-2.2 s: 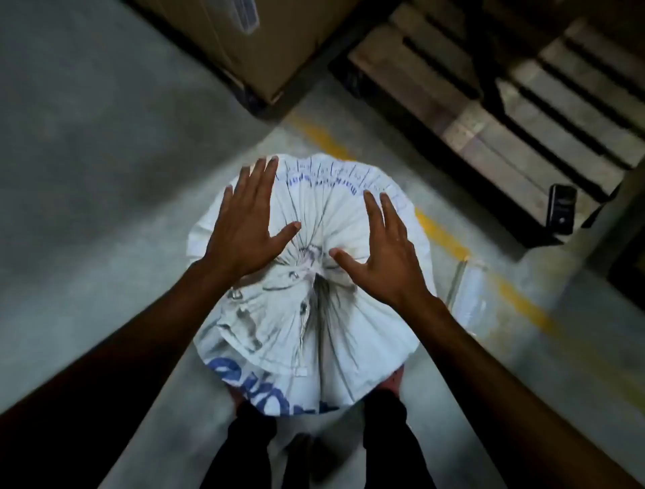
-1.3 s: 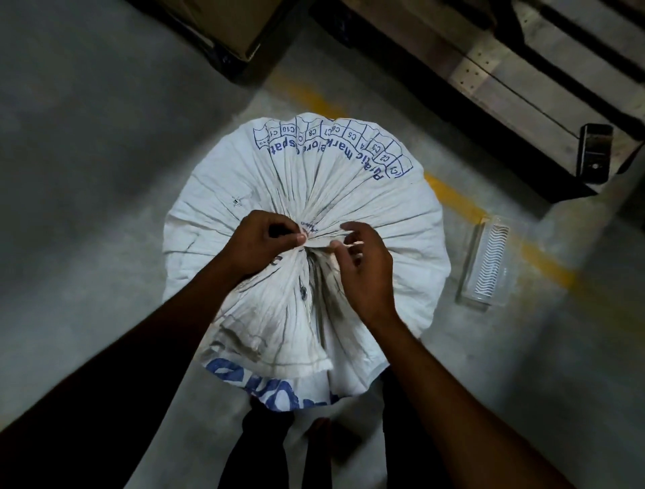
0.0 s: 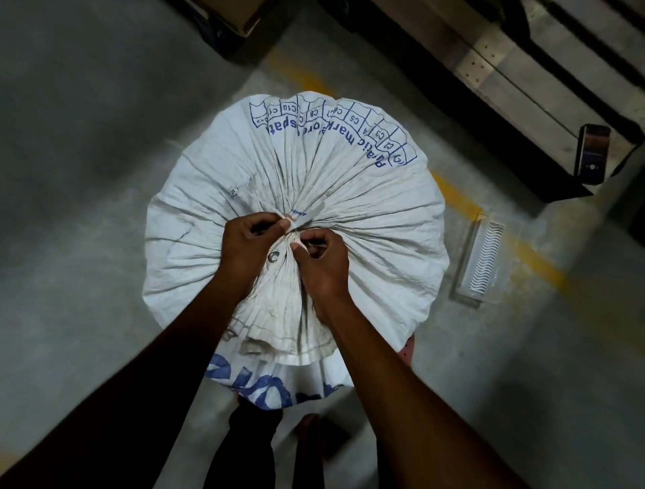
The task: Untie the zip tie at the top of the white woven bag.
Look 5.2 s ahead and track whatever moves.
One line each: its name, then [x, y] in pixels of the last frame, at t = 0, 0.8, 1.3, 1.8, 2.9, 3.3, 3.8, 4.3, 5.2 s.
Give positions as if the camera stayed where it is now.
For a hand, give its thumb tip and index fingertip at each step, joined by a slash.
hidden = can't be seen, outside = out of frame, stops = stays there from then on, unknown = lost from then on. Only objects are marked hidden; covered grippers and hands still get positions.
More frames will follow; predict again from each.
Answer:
white woven bag with blue print: [296, 248] [296, 248] [296, 248] [296, 248] [296, 248] [296, 248] [311, 250] stops
white zip tie: [295, 230] [299, 229] [306, 230] [317, 236] [355, 266] [364, 260] [368, 258] [379, 265] [409, 249]
left hand: [287, 225]/[288, 227] [289, 226]/[291, 227] [295, 228]/[297, 224] [294, 226]/[296, 227] [304, 224]/[303, 218] [307, 216]/[298, 197] [315, 216]/[298, 212] [355, 238]/[288, 220] [333, 247]/[307, 204]
right hand: [294, 245]/[305, 238] [305, 237]/[304, 241] [314, 240]/[311, 244] [329, 258]/[331, 260] [361, 259]/[357, 259] [359, 255]/[360, 258] [360, 255]/[357, 255] [376, 261]/[365, 254] [410, 246]/[398, 241]

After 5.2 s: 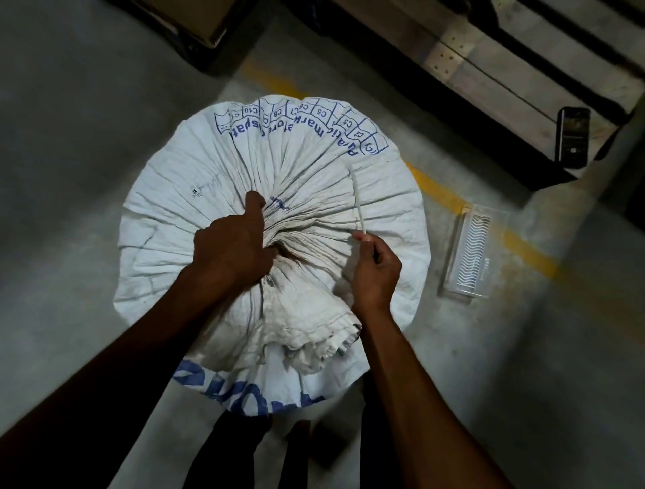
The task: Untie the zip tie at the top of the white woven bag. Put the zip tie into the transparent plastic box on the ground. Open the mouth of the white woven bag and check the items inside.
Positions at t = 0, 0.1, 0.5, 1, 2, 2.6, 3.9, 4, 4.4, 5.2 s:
white woven bag with blue print: [272, 252] [270, 253] [268, 253] [268, 254] [264, 253] [245, 239] [245, 239] [245, 239] [245, 239] [240, 262]
white zip tie: [363, 242] [349, 238] [354, 252] [347, 234] [389, 257] [454, 244] [474, 260] hidden hidden hidden
left hand: [284, 244]/[255, 202] [302, 247]/[251, 208] [260, 262]/[248, 208] [282, 268]/[243, 209] [294, 270]/[254, 208] [390, 229]/[386, 241] [474, 257]/[469, 253] [475, 255]/[474, 247] [489, 195]/[488, 174] [204, 252]/[199, 243]
right hand: [368, 239]/[354, 234] [355, 238]/[342, 232] [357, 251]/[344, 247] [351, 220]/[334, 215] [390, 234]/[371, 230] [460, 223]/[447, 206] [483, 275]/[483, 272] [488, 276]/[488, 270] [544, 211]/[543, 199] [259, 263]/[249, 259]

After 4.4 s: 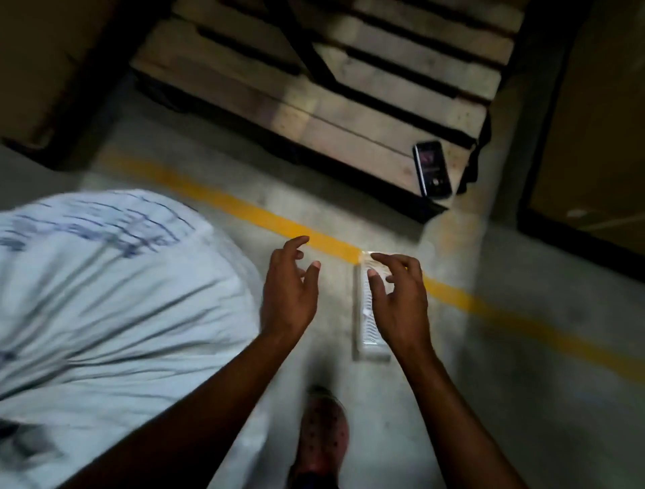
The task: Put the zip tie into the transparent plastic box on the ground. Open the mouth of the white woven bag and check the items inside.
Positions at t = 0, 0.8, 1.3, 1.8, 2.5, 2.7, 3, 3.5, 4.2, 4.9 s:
white woven bag with blue print: [116, 328] outside outside outside outside outside outside outside outside outside
left hand: [314, 262]/[308, 238] outside outside outside outside outside outside outside outside outside
right hand: [374, 270]/[373, 255] outside outside outside outside outside outside outside [66, 445]/[56, 403] outside

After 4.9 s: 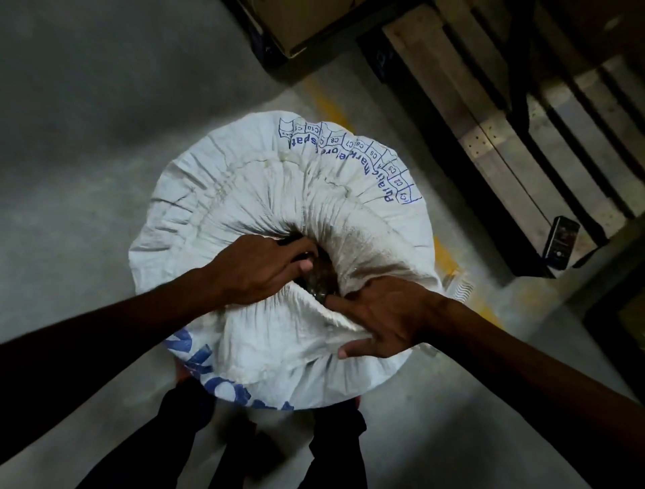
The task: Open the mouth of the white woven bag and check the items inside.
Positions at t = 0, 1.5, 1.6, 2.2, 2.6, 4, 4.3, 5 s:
white woven bag with blue print: [286, 259] [286, 278] [286, 281] [291, 282] [295, 285] [292, 270] [284, 271] [267, 282]
left hand: [311, 261]/[317, 248] [225, 370]/[227, 323] [236, 381]/[252, 317] [254, 425]/[257, 347] [260, 361]/[286, 306] [167, 312]/[228, 246] [185, 298]/[229, 250] [192, 283]/[206, 296]
right hand: [338, 348]/[323, 299] [356, 427]/[342, 394] [339, 458]/[328, 391] [341, 441]/[331, 378] [332, 428]/[299, 360] [351, 387]/[320, 331] [331, 376]/[298, 313] [318, 358]/[332, 355]

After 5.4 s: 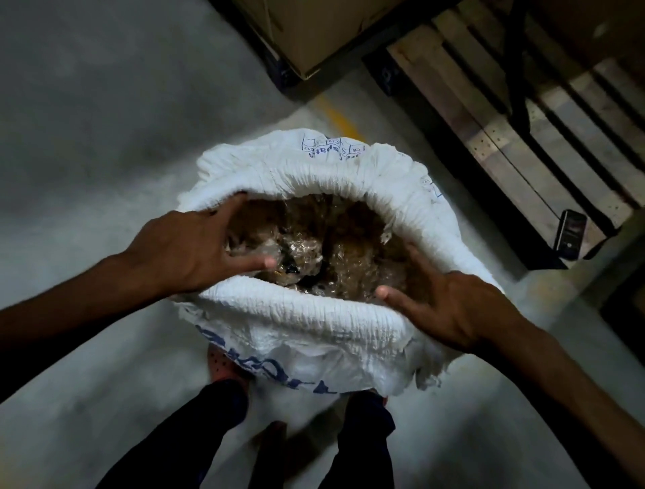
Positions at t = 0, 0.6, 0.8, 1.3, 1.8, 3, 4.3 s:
white woven bag with blue print: [328, 262] [331, 257] [325, 255] [319, 257] [317, 256] [309, 253] [312, 258]
left hand: [278, 259]/[259, 187] [281, 250]/[248, 159] [287, 256]/[259, 159] [281, 284]/[282, 207] [283, 275]/[281, 206] [280, 222]/[276, 169] [270, 290]/[290, 243]
right hand: [381, 293]/[399, 235] [368, 281]/[428, 202] [353, 279]/[407, 198] [349, 324]/[355, 225] [295, 336]/[290, 276] [251, 403]/[235, 358] [314, 376]/[259, 318]

